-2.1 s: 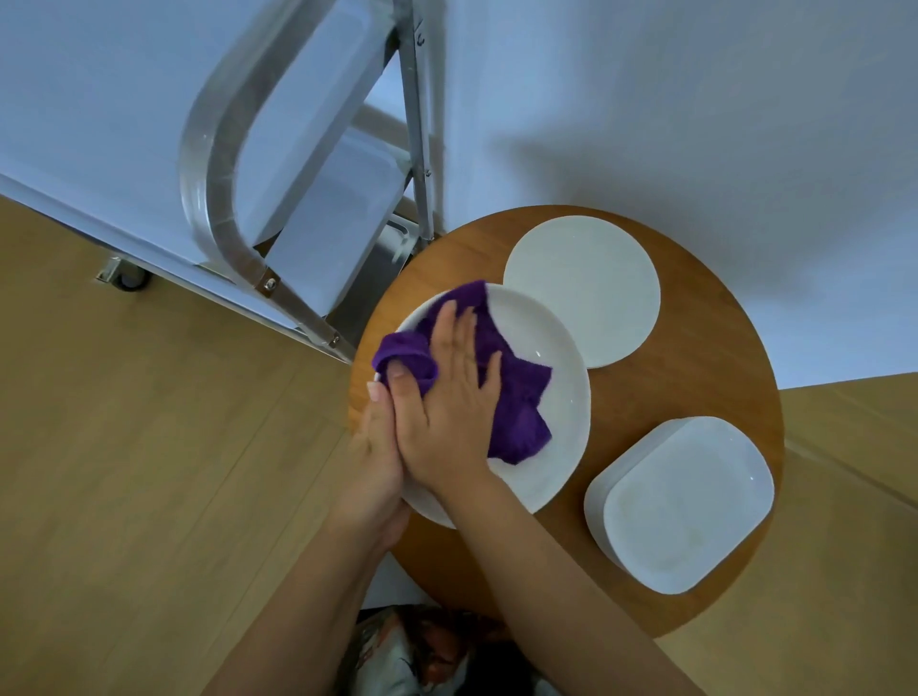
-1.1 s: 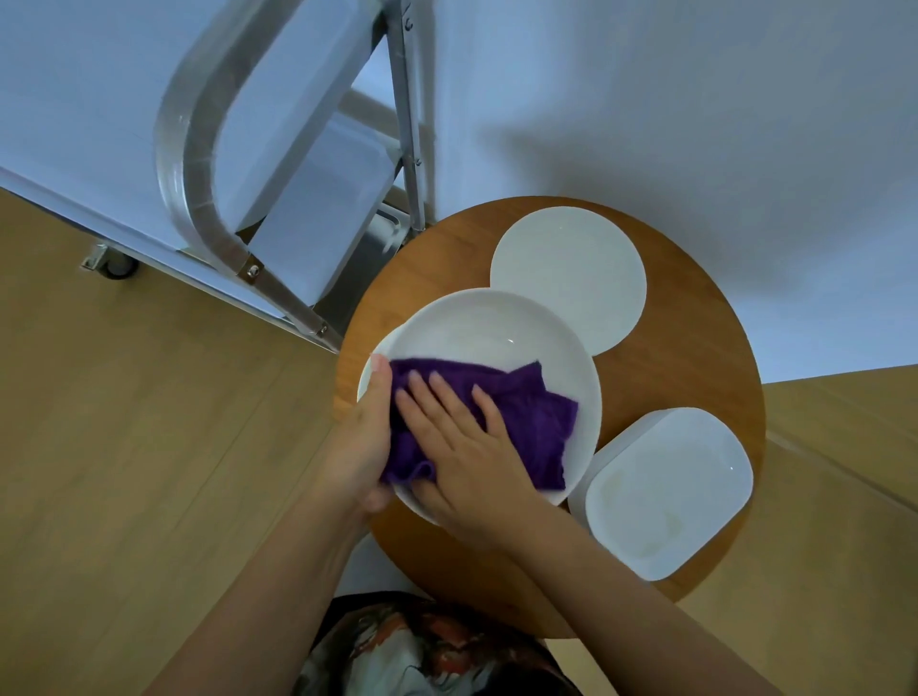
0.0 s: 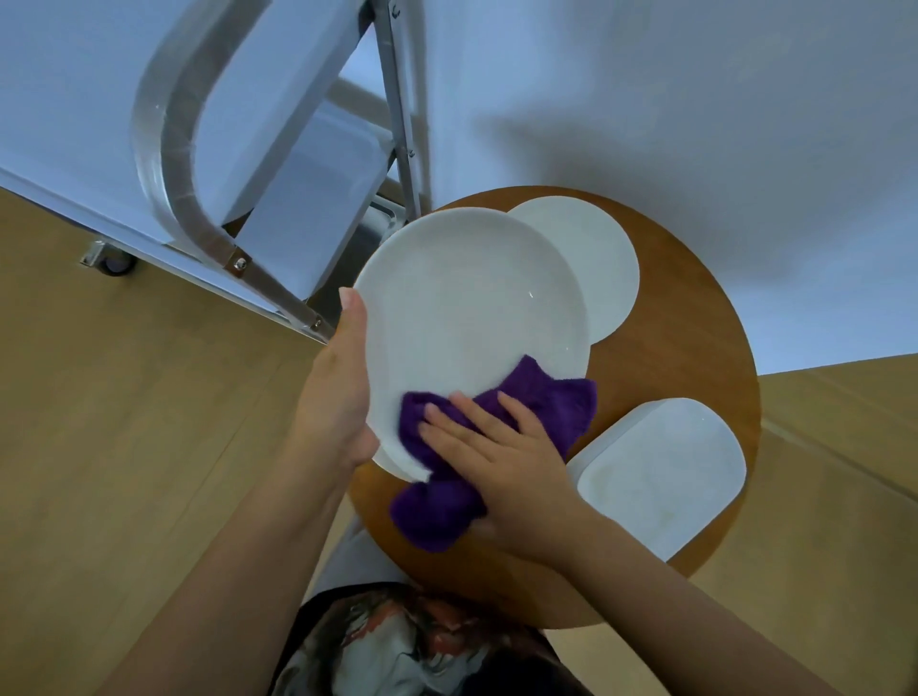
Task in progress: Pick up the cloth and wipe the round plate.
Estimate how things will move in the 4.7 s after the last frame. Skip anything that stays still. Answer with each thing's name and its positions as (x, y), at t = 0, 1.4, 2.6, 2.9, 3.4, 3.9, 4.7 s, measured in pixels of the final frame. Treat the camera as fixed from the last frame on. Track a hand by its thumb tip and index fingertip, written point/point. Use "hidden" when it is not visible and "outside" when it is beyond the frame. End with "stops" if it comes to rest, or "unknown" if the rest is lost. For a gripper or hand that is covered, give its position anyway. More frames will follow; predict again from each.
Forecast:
purple cloth: (488, 438) (452, 337) (585, 332) (550, 390) (550, 353) (505, 419) (638, 415)
white round plate: (470, 342) (462, 366) (477, 379) (464, 368) (482, 360) (454, 340) (524, 336)
left hand: (357, 290)/(406, 298) (381, 267)/(389, 345) (411, 300)/(452, 298) (415, 308)/(437, 296) (477, 331)/(472, 324) (410, 306)/(423, 281) (548, 441)/(537, 325)
right hand: (442, 503)/(424, 426) (428, 391)/(422, 247) (551, 308)/(548, 306) (539, 354)/(542, 349) (553, 277)/(564, 276) (479, 415)/(504, 359) (610, 373)/(622, 352)

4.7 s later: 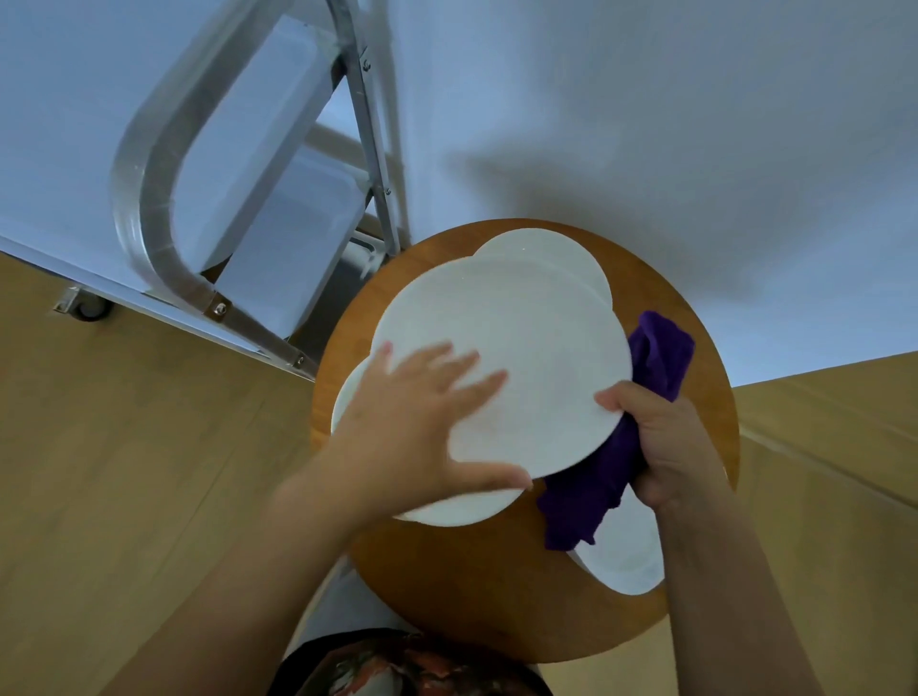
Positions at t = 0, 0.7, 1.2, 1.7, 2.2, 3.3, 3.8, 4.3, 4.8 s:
purple cloth: (617, 438) (630, 326) (614, 347) (645, 337) (561, 423) (515, 431) (478, 377) (471, 444) (443, 434)
white round plate: (502, 367) (536, 276) (544, 300) stops
white round plate: (427, 466) (427, 466) (427, 466) (427, 466) (444, 434) (452, 422) (461, 418) (466, 401) (487, 470)
left hand: (530, 471)/(514, 357) (458, 271)/(457, 285) (478, 278)/(464, 275) (473, 288)/(454, 298) (372, 387)/(362, 402) (345, 384)/(384, 378) (353, 388)/(403, 376) (347, 347)/(418, 358) (394, 378)/(428, 400)
right hand: (588, 399)/(597, 377) (611, 312)/(628, 310) (608, 334)/(617, 341) (640, 322)/(648, 331) (545, 411)/(557, 405) (481, 440)/(542, 408) (379, 371)/(439, 309) (426, 517)/(408, 446) (419, 512)/(384, 453)

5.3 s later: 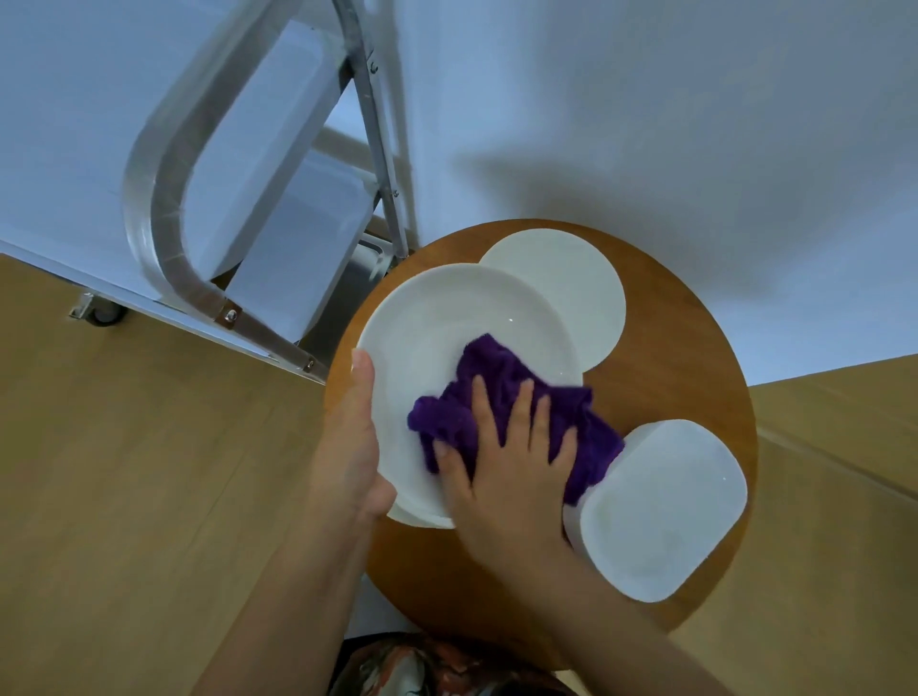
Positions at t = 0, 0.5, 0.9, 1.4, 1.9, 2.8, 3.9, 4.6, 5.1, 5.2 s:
purple cloth: (514, 416) (466, 481) (526, 466) (612, 424) (490, 389) (568, 413) (520, 368) (517, 396) (611, 405) (619, 395)
white round plate: (470, 390) (458, 404) (451, 383) (450, 406) (454, 430) (481, 463) (473, 376) (438, 343) (477, 379) (495, 357)
left hand: (366, 353)/(417, 352) (353, 350)/(420, 359) (336, 311)/(410, 327) (322, 347)/(354, 379) (390, 320)/(399, 382) (370, 350)/(439, 369) (491, 369)/(480, 367) (390, 340)/(403, 313) (379, 331)/(423, 332) (395, 322)/(417, 328)
right hand: (447, 431)/(480, 378) (447, 549)/(437, 491) (465, 494)/(495, 437) (577, 414)/(597, 387) (399, 438)/(386, 309) (512, 371)/(503, 321) (516, 302)/(507, 291) (518, 385)/(533, 346) (593, 349)/(583, 336) (599, 352)/(603, 322)

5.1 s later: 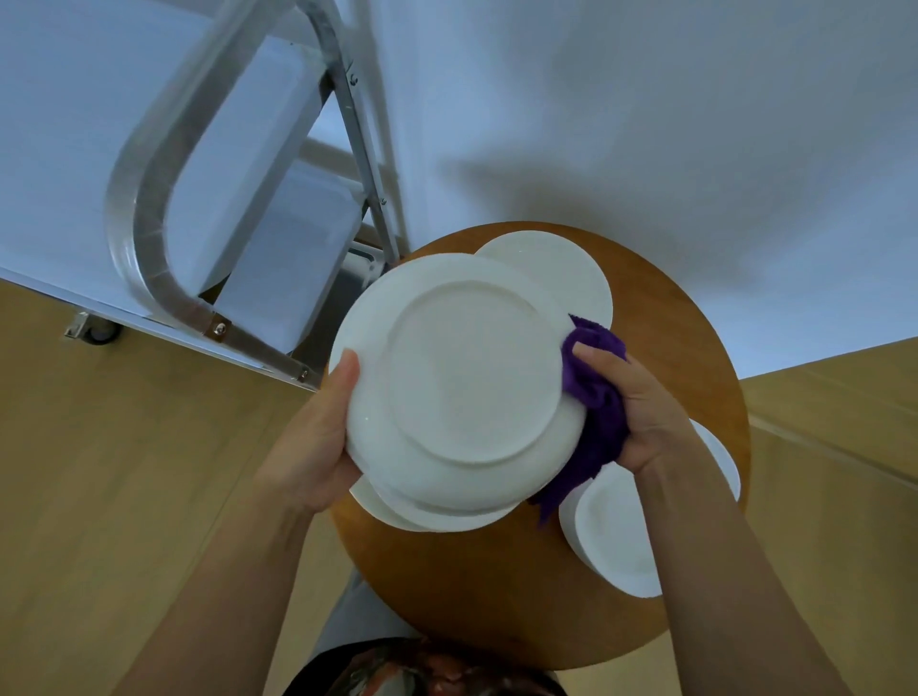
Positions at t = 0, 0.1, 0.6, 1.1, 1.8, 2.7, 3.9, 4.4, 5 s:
purple cloth: (592, 402) (599, 392) (500, 418) (554, 331) (596, 341) (604, 381) (522, 399) (533, 420) (506, 408)
white round plate: (459, 382) (476, 359) (468, 340) (469, 366) (500, 328) (545, 279) (543, 297) stops
white round plate: (448, 517) (448, 517) (448, 517) (448, 517) (448, 517) (448, 517) (464, 380) (432, 417) (375, 437)
left hand: (360, 338)/(406, 338) (376, 329)/(402, 334) (410, 309)/(415, 314) (400, 333)/(425, 322) (412, 280)/(436, 284) (467, 260)/(457, 254) (386, 396)/(368, 400) (373, 389)/(359, 388) (361, 380)/(390, 383)
right hand: (572, 348)/(563, 336) (577, 350)/(581, 321) (435, 456)/(447, 400) (505, 290)/(556, 256) (570, 330)/(583, 311) (597, 310)/(611, 329) (521, 352)/(532, 353) (543, 387)/(564, 377) (468, 414)/(495, 369)

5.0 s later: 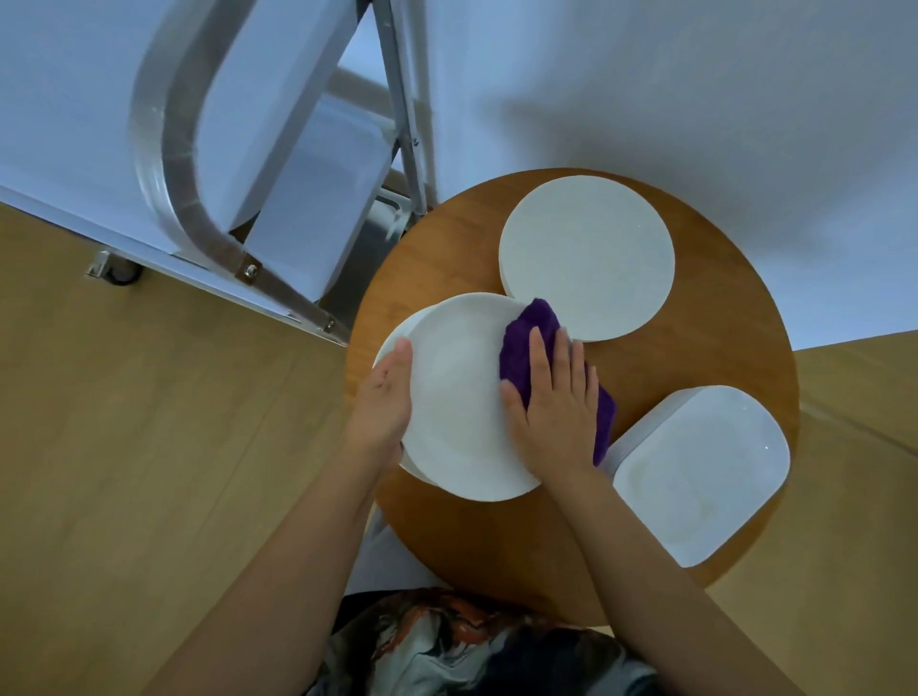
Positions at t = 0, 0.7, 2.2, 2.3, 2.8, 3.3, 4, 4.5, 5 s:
purple cloth: (549, 370) (490, 418) (655, 531) (648, 530) (631, 308) (583, 327) (672, 363) (647, 353) (579, 387)
white round plate: (485, 396) (481, 350) (531, 329) (536, 343) (494, 336) (490, 366) (517, 342) (509, 352) (484, 304)
left hand: (401, 332)/(428, 338) (374, 293)/(415, 303) (435, 304)/(487, 318) (428, 305)/(476, 321) (440, 269)/(439, 342) (502, 287)/(477, 357) (442, 303)/(506, 310) (511, 346)/(520, 316) (567, 381)/(551, 355)
right hand: (509, 374)/(539, 328) (461, 448)/(440, 394) (594, 441)/(645, 361) (609, 431)/(629, 368) (615, 334)/(625, 251) (528, 365)/(581, 231) (655, 329)/(684, 274) (646, 330)/(624, 328) (586, 360)/(577, 357)

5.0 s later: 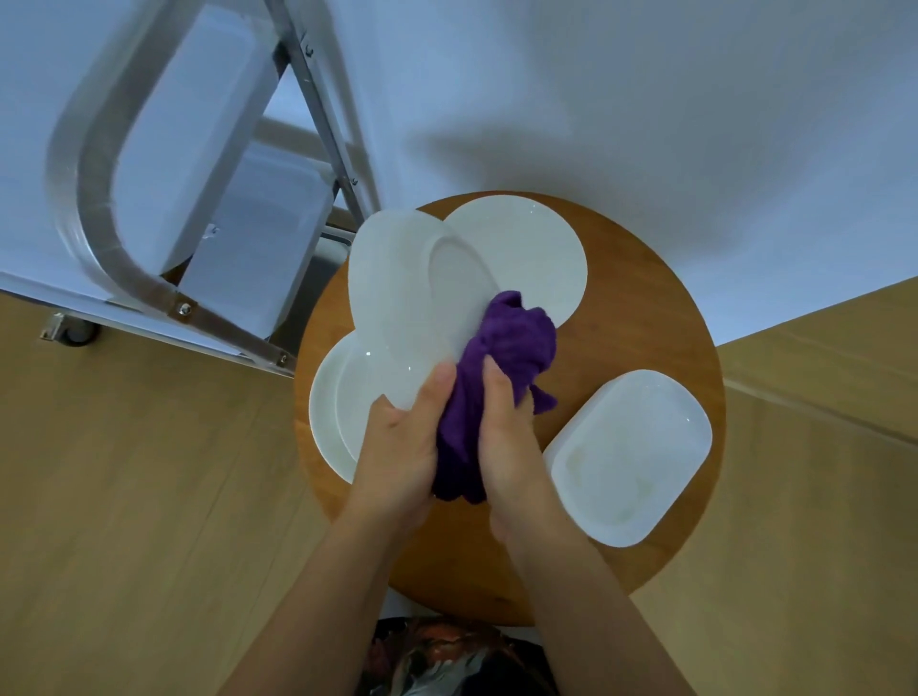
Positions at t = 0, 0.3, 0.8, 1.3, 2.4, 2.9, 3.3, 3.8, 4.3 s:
purple cloth: (491, 380) (519, 364) (466, 414) (544, 409) (513, 289) (380, 358) (633, 399) (602, 336) (602, 286)
white round plate: (427, 323) (455, 379) (402, 341) (465, 343) (479, 383) (457, 345) (441, 326) (486, 295) (512, 262)
left hand: (451, 367)/(448, 349) (465, 409)/(454, 370) (430, 345)/(417, 346) (486, 424)/(509, 354) (370, 310)/(410, 321) (332, 301)/(390, 327) (336, 261)/(371, 277) (393, 239)/(408, 258) (440, 236)/(426, 241)
right hand: (479, 351)/(496, 356) (503, 304)/(541, 283) (445, 424)/(455, 395) (525, 356)/(509, 309) (465, 274)/(515, 232) (377, 367)/(371, 345) (544, 358)/(558, 379) (577, 293)/(593, 290) (591, 256)/(614, 253)

